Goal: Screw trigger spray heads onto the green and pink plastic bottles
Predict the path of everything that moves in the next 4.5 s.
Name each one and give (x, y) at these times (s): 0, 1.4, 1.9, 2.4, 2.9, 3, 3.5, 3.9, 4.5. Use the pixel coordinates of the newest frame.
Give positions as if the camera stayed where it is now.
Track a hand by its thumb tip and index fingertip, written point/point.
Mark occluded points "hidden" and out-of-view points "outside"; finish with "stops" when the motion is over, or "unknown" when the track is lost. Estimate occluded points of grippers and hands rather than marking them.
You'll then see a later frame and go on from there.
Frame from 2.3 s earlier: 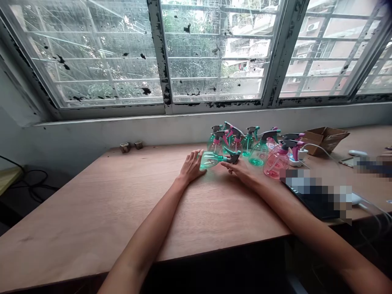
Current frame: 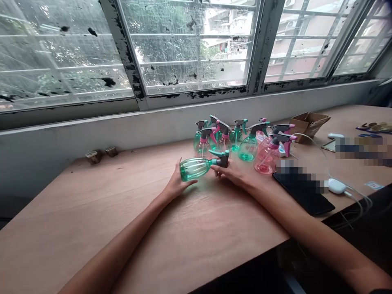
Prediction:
green ribbed plastic bottle: (194, 169) (190, 166) (191, 167) (191, 167) (192, 168) (193, 169) (193, 167) (189, 165) (186, 166)
gray and teal trigger spray head: (221, 158) (219, 166) (219, 166) (219, 166) (219, 166) (222, 168) (219, 170) (217, 165) (209, 172)
left hand: (197, 179)/(185, 156) (191, 176)/(182, 157) (192, 178)/(183, 158) (192, 178)/(183, 157) (193, 179)/(185, 158) (192, 180)/(187, 158) (191, 173)/(187, 157) (185, 169)/(182, 158) (177, 167)/(177, 160)
right hand: (211, 166)/(210, 165) (281, 181)/(304, 179) unknown

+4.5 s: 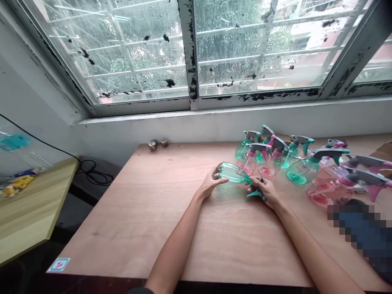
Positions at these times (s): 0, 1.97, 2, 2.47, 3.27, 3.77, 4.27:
green ribbed plastic bottle: (232, 173) (229, 202) (230, 203) (226, 198) (223, 192) (236, 228) (235, 225)
gray and teal trigger spray head: (256, 186) hidden hidden (250, 202) (263, 226) (275, 249) (277, 244)
left hand: (224, 173)/(224, 165) (223, 203)/(221, 193) (222, 203)/(220, 193) (217, 199)/(215, 191) (213, 192)/(212, 186) (223, 231)/(220, 216) (233, 236)/(220, 220)

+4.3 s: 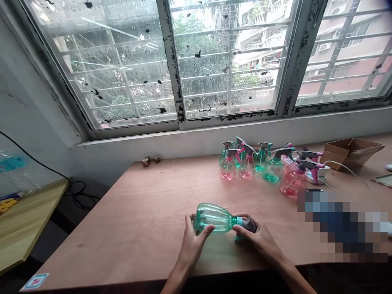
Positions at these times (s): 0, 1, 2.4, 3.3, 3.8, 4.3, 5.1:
green ribbed plastic bottle: (214, 218) (217, 225) (217, 230) stops
gray and teal trigger spray head: (246, 225) (251, 232) (252, 235) stops
left hand: (211, 226)/(202, 216) (213, 242)/(200, 211) (217, 252)/(203, 214) (218, 252)/(200, 212) (219, 257)/(206, 216) (220, 255)/(210, 217) (219, 254)/(199, 212)
right hand: (234, 228)/(233, 221) (240, 230)/(237, 224) (241, 235)/(239, 231) stops

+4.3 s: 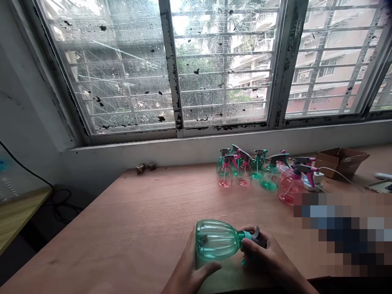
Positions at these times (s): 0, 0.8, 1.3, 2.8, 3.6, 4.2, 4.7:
left hand: (219, 264)/(208, 221) (218, 263)/(196, 217) (220, 266)/(196, 217) (216, 258)/(200, 218) (216, 256)/(205, 221) (214, 254)/(200, 217) (214, 258)/(197, 217)
right hand: (244, 238)/(241, 236) (244, 239)/(242, 236) (244, 238)/(241, 235) (243, 240)/(241, 240) (243, 241)/(240, 244) (243, 238)/(241, 242) (243, 238)/(242, 249)

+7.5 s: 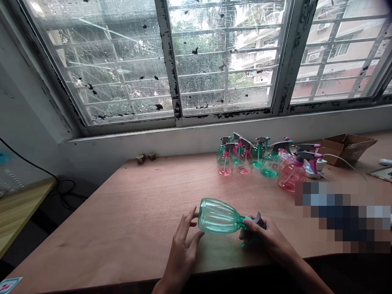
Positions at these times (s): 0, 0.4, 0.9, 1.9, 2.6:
left hand: (202, 231)/(197, 207) (205, 233)/(203, 211) (203, 228)/(198, 212) (204, 235)/(203, 217) (205, 231)/(201, 217)
right hand: (244, 220)/(244, 236) (245, 219)/(245, 233) (245, 225)/(245, 230) (245, 219)/(245, 222) (243, 223)/(244, 225)

